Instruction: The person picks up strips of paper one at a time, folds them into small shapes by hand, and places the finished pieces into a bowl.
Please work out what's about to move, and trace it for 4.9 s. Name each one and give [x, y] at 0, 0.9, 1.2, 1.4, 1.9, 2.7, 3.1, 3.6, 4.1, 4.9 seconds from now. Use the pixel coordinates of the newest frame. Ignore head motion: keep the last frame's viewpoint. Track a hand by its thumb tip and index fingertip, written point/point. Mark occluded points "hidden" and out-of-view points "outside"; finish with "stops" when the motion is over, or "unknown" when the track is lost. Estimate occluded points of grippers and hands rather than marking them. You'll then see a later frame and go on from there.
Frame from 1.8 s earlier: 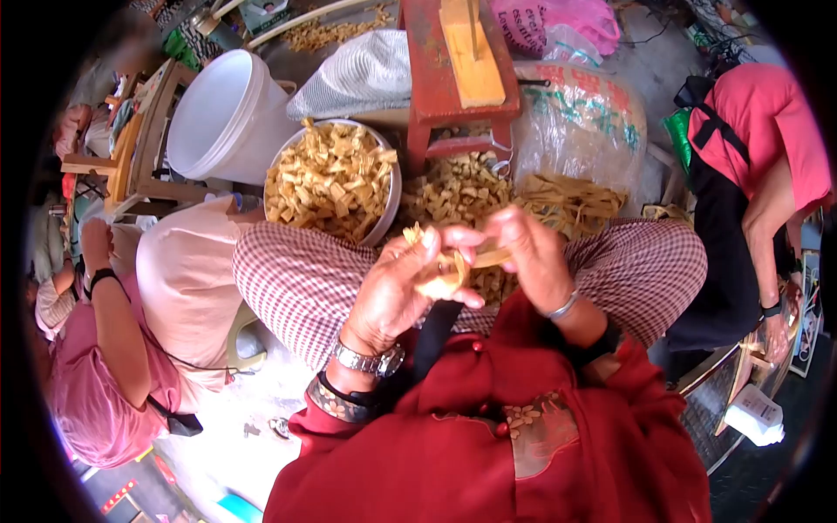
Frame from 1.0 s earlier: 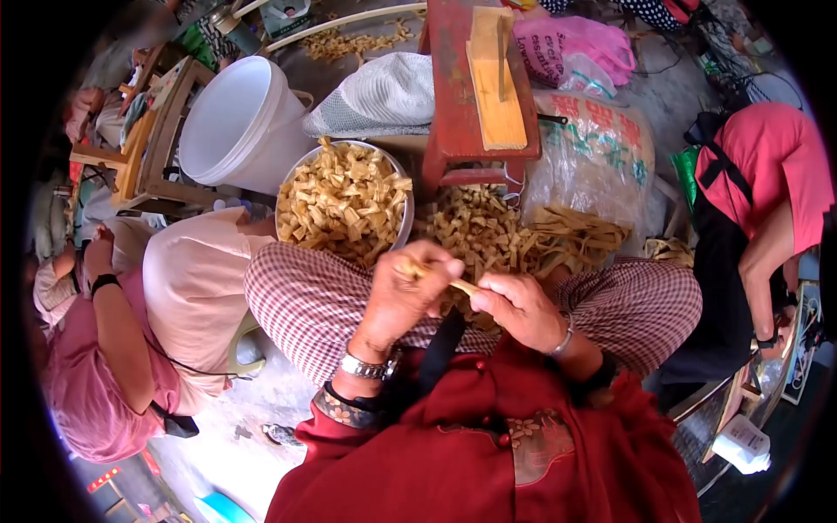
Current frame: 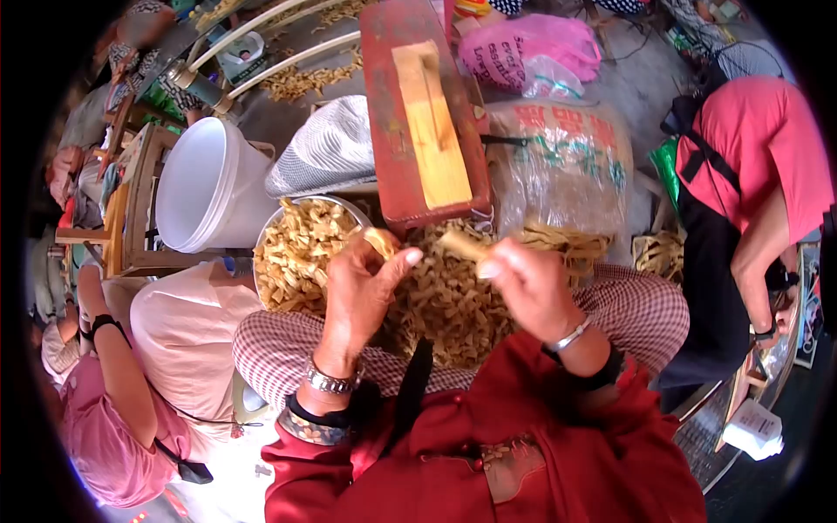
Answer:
long yellow paper-like strip: [467, 246] [392, 412] [391, 419] [402, 381] [440, 354] [432, 388] [437, 390] [460, 375] [426, 345] [444, 133]
left hand: [410, 252]/[396, 253] [418, 317]/[427, 346] [423, 313]/[437, 316] [417, 312]/[425, 311] [439, 360]/[440, 332] [429, 404]/[438, 353] [443, 387]/[451, 346] [361, 362]/[409, 365] [403, 327]/[411, 332] [375, 122]/[385, 128]
right hand: [484, 265]/[490, 266] [413, 419]/[422, 411] [410, 431]/[415, 419] [423, 407]/[418, 402] [452, 327]/[447, 336] [454, 371]/[450, 372] [455, 359]/[446, 349] [520, 349]/[519, 347] [449, 361]/[442, 345] [499, 138]/[520, 144]

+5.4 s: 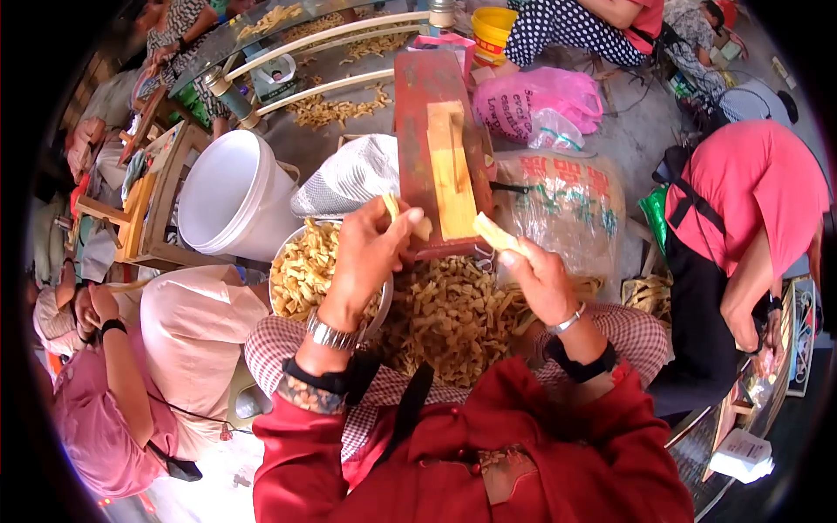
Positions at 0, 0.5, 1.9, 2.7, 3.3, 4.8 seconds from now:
long yellow paper-like strip: [498, 235] [447, 334] [433, 366] [453, 364] [444, 351] [440, 392]
left hand: [418, 215]/[415, 222] [438, 341]/[452, 344] [431, 355]/[425, 346] [435, 349]/[466, 343] [411, 331]/[439, 335] [439, 409]/[474, 388]
right hand: [501, 254]/[506, 251] [414, 406]/[422, 397] [436, 355]/[439, 343] [471, 336]/[459, 333] [469, 359]/[476, 356] [469, 364]/[451, 354]

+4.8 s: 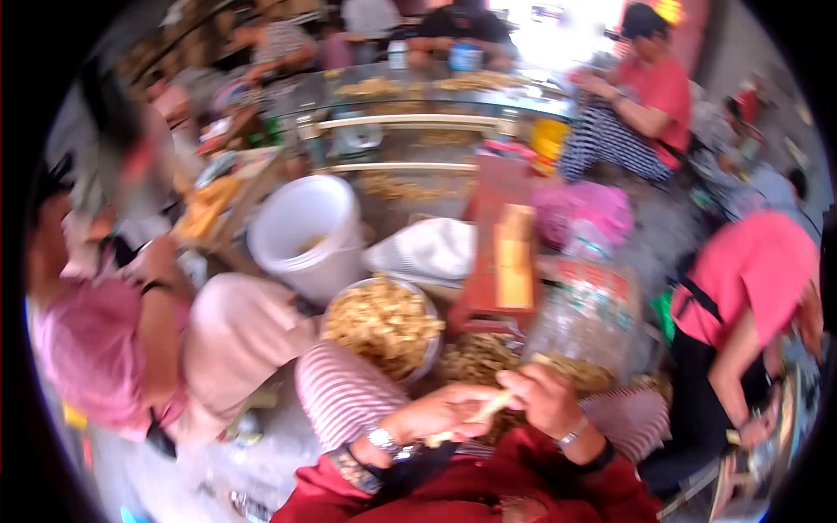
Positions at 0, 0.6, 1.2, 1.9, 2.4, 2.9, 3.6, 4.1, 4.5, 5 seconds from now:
long yellow paper-like strip: [492, 407] [504, 393] [495, 387] [485, 389] [485, 388] [489, 395] [488, 389] [493, 408] [504, 399] [508, 399]
left hand: [492, 416]/[519, 405] [494, 405]/[499, 401] [492, 381]/[488, 376] [486, 382]/[486, 387] [482, 397]/[486, 389] [485, 402]/[486, 392] [483, 394]/[485, 386] [489, 406]/[495, 401] [493, 409]/[506, 394] [491, 407]/[499, 374]
right hand: [514, 391]/[506, 376] [500, 389]/[494, 365] [493, 396]/[495, 397] [490, 396]/[490, 389] [492, 397]/[492, 385] [490, 397]/[495, 393] [491, 398]/[497, 387] [501, 392]/[494, 400] [521, 380]/[514, 389] [531, 379]/[523, 385]

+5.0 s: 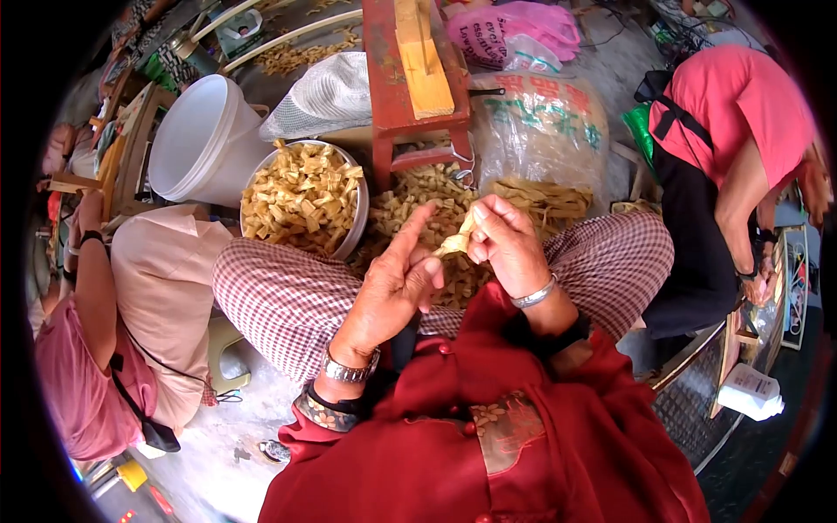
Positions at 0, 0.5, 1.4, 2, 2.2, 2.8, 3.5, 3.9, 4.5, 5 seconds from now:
long yellow paper-like strip: [455, 242] [460, 231] [457, 205] [438, 101] [436, 52] [465, 95] hidden hidden hidden hidden
long yellow paper-like strip: hidden hidden hidden hidden hidden hidden hidden hidden [450, 216] [432, 189]
left hand: [433, 259]/[433, 210] [423, 246]/[422, 207] [423, 204]/[426, 200] [407, 96]/[407, 96] [410, 45]/[411, 48] [401, 84]/[398, 86] [397, 196]/[402, 183] [402, 200]/[406, 185] [410, 205]/[410, 194] [410, 183]/[428, 205]
right hand: [482, 207]/[473, 218] [446, 228]/[437, 244] [502, 165]/[462, 196] [456, 95]/[457, 91] [453, 48]/[455, 47] [461, 92]/[462, 100] [513, 241]/[514, 241] [504, 241]/[489, 232] [452, 221]/[452, 219] [333, 293]/[340, 280]

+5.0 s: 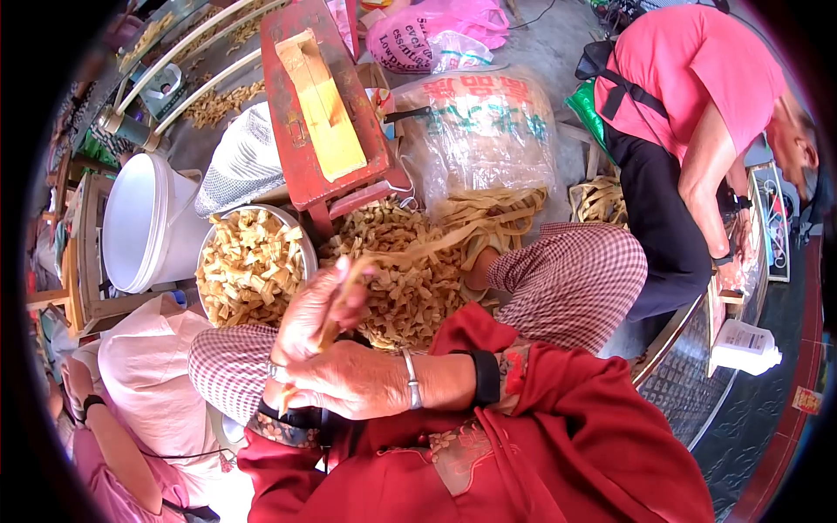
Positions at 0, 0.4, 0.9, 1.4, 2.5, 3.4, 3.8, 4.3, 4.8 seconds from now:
long yellow paper-like strip: [362, 264] [322, 332] [358, 369] [380, 379] [345, 355] [343, 351] [353, 304] [364, 305] [349, 307]
left hand: [340, 259]/[366, 273] [327, 331]/[335, 327] [348, 354]/[341, 351] [368, 365]/[365, 357] [385, 361]/[346, 298] [312, 318]/[363, 318] [267, 306]/[316, 298] [337, 297]/[343, 298] [312, 300]/[313, 298]
right hand: [295, 398]/[298, 382] [331, 322]/[308, 298] [343, 352]/[350, 347] [359, 356]/[403, 377] [365, 346]/[359, 325] [380, 324]/[396, 311] [417, 295]/[432, 295] [383, 315]/[380, 300] [380, 306]/[398, 317]

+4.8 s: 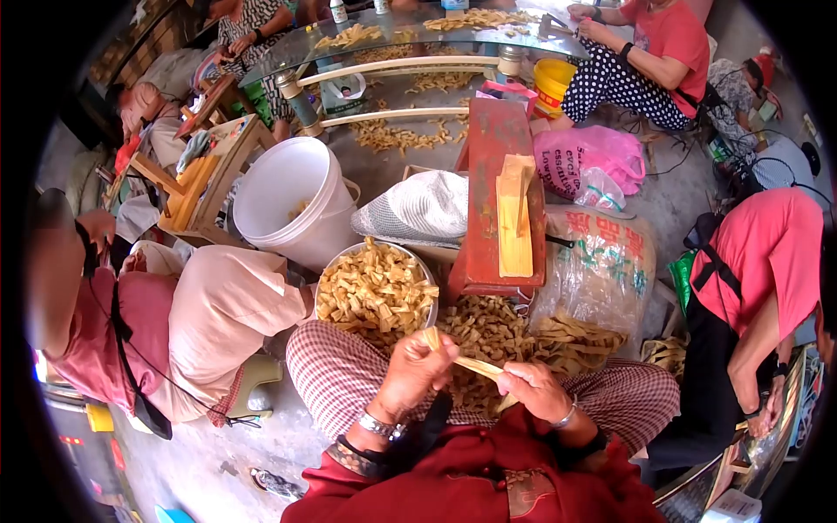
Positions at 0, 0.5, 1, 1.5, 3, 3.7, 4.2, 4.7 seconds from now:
long yellow paper-like strip: [479, 367] [529, 214] [512, 319] [482, 373] [498, 414] [486, 381] [518, 264] [557, 258]
left hand: [456, 350]/[456, 349] [503, 198]/[501, 204] [485, 305]/[475, 309] [474, 358]/[484, 370] [480, 394]/[504, 395] [478, 364]/[480, 365] [482, 249]/[485, 252] [487, 257]/[486, 264]
right hand: [501, 376]/[504, 389] [555, 221]/[562, 234] [525, 332]/[529, 337] [440, 443]/[450, 433] [510, 389]/[504, 380] [506, 391]/[503, 391] [546, 273]/[555, 279] [570, 264]/[569, 273]

